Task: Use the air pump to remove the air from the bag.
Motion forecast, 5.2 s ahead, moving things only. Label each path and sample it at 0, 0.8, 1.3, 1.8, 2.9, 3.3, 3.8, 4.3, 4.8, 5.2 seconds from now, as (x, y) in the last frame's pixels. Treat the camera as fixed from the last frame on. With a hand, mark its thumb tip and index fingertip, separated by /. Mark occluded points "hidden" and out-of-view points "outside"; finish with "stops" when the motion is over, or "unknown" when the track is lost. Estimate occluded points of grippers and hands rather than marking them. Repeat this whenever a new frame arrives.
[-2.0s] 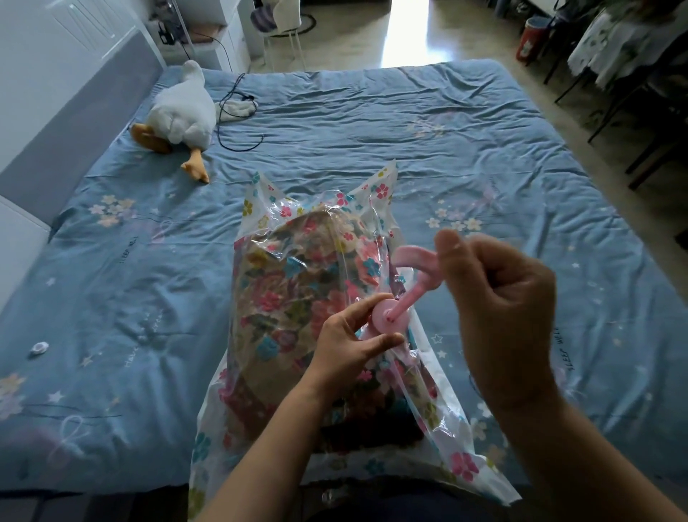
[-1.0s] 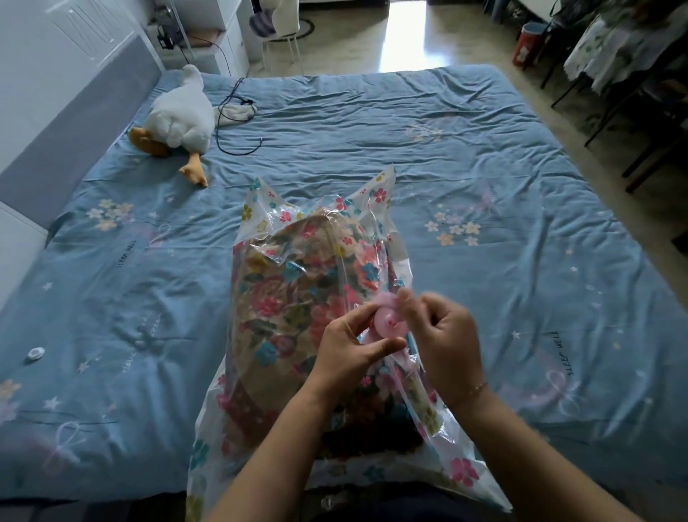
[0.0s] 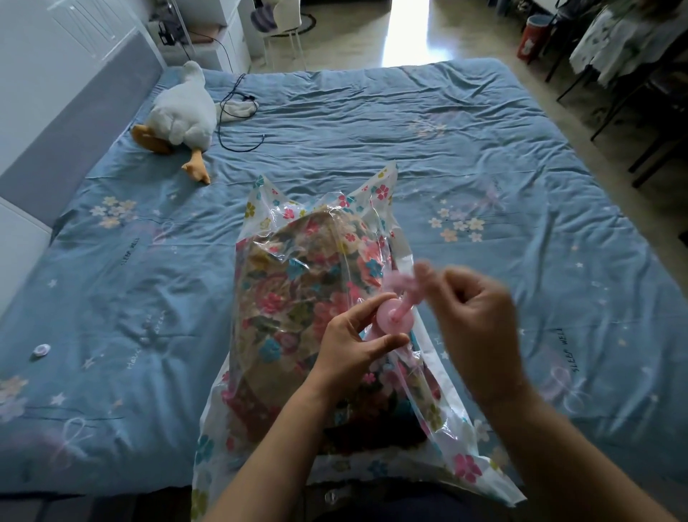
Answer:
right hand: (420, 259)/(427, 305) (400, 282)/(420, 325) (434, 251)/(435, 298) (456, 241)/(453, 290) (397, 282)/(401, 318) (398, 282)/(409, 324) (411, 276)/(414, 312) (435, 244)/(433, 287) (467, 239)/(453, 284) (456, 244)/(463, 297)

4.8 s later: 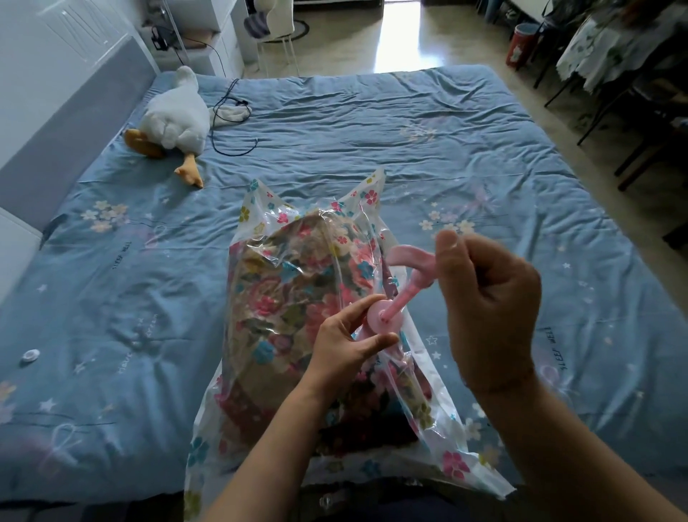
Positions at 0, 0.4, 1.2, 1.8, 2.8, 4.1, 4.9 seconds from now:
pink hand air pump: (392, 307) (392, 308) (394, 307) (389, 312) (382, 318) (373, 325) (367, 322)
left hand: (395, 337)/(380, 297) (398, 337)/(381, 296) (395, 338)/(381, 297) (396, 338)/(380, 300) (394, 337)/(379, 301) (386, 344)/(374, 308) (380, 339)/(373, 304)
right hand: (445, 234)/(435, 279) (435, 238)/(444, 291) (441, 244)/(436, 288) (414, 268)/(413, 309) (387, 284)/(392, 323) (379, 292)/(385, 327) (364, 288)/(383, 322)

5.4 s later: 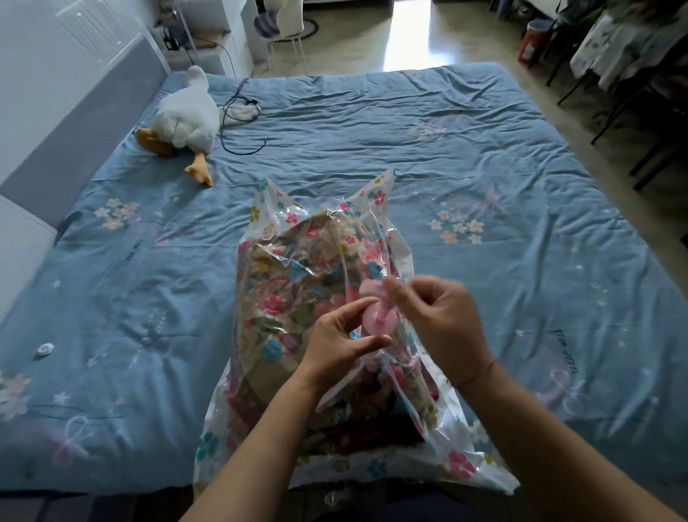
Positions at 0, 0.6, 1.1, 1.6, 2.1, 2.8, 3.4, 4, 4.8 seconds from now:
pink hand air pump: (380, 314) (387, 312) (384, 316) (384, 322) (384, 315) (388, 311) (386, 315) (390, 305) (393, 307)
right hand: (384, 273)/(398, 309) (411, 259)/(413, 300) (396, 280)/(399, 320) (387, 291)/(399, 330) (392, 279)/(398, 318) (407, 273)/(399, 310) (395, 279)/(395, 317) (432, 239)/(419, 287) (425, 224)/(416, 270)

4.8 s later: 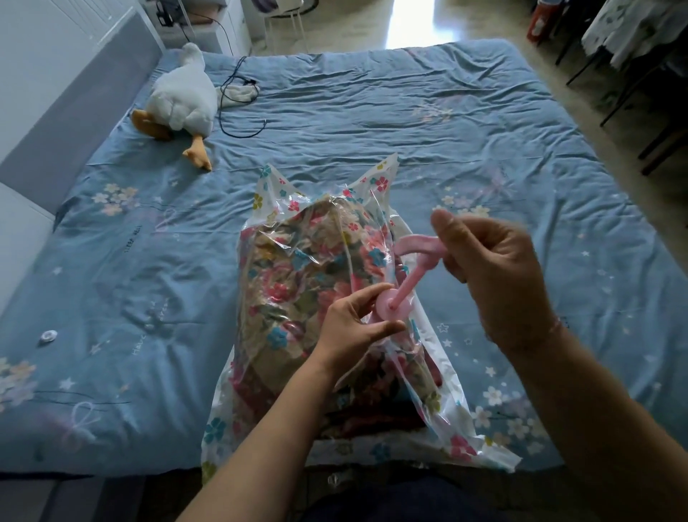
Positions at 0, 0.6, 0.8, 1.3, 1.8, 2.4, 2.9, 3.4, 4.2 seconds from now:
pink hand air pump: (401, 295) (395, 301) (393, 301) (399, 304) (400, 305) (392, 315) (394, 309) (396, 302) (394, 312)
right hand: (439, 209)/(428, 257) (401, 264)/(413, 306) (411, 244)/(415, 285) (441, 226)/(427, 274) (438, 253)/(448, 297) (402, 286)/(416, 325) (402, 273)/(414, 312) (413, 243)/(420, 284) (395, 281)/(420, 319)

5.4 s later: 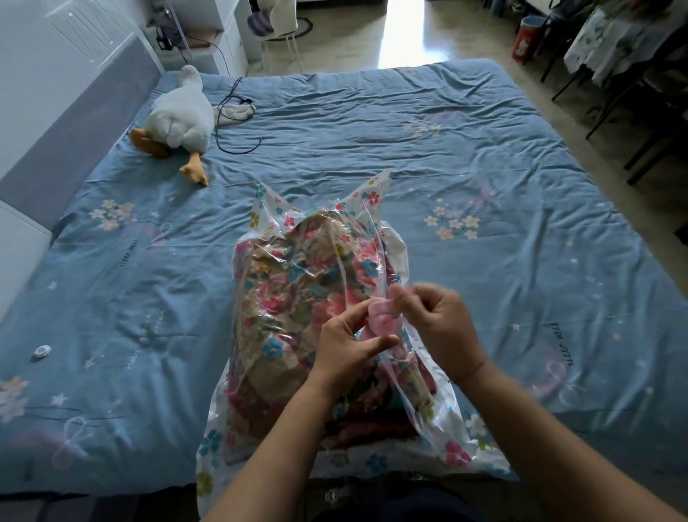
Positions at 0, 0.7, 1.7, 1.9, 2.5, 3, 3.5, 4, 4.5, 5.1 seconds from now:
pink hand air pump: (384, 317) (387, 306) (383, 315) (384, 308) (386, 307) (382, 313) (377, 315) (382, 310) (381, 303) (386, 301)
right hand: (389, 280)/(406, 321) (415, 244)/(426, 285) (389, 277)/(416, 316) (399, 255)/(425, 303) (400, 262)/(430, 305) (384, 273)/(410, 312) (378, 286)/(408, 322) (384, 273)/(412, 315) (394, 251)/(423, 300) (399, 238)/(427, 286)

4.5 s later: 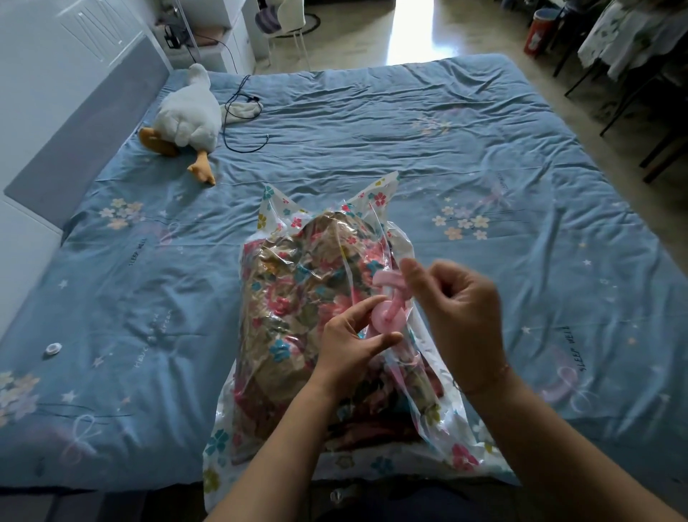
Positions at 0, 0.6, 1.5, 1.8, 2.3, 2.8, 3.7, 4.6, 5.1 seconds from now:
right hand: (403, 259)/(432, 308) (409, 246)/(437, 295) (403, 264)/(430, 308) (422, 250)/(447, 305) (421, 244)/(452, 298) (403, 266)/(432, 310) (392, 284)/(405, 321) (385, 287)/(413, 322) (380, 291)/(406, 323)

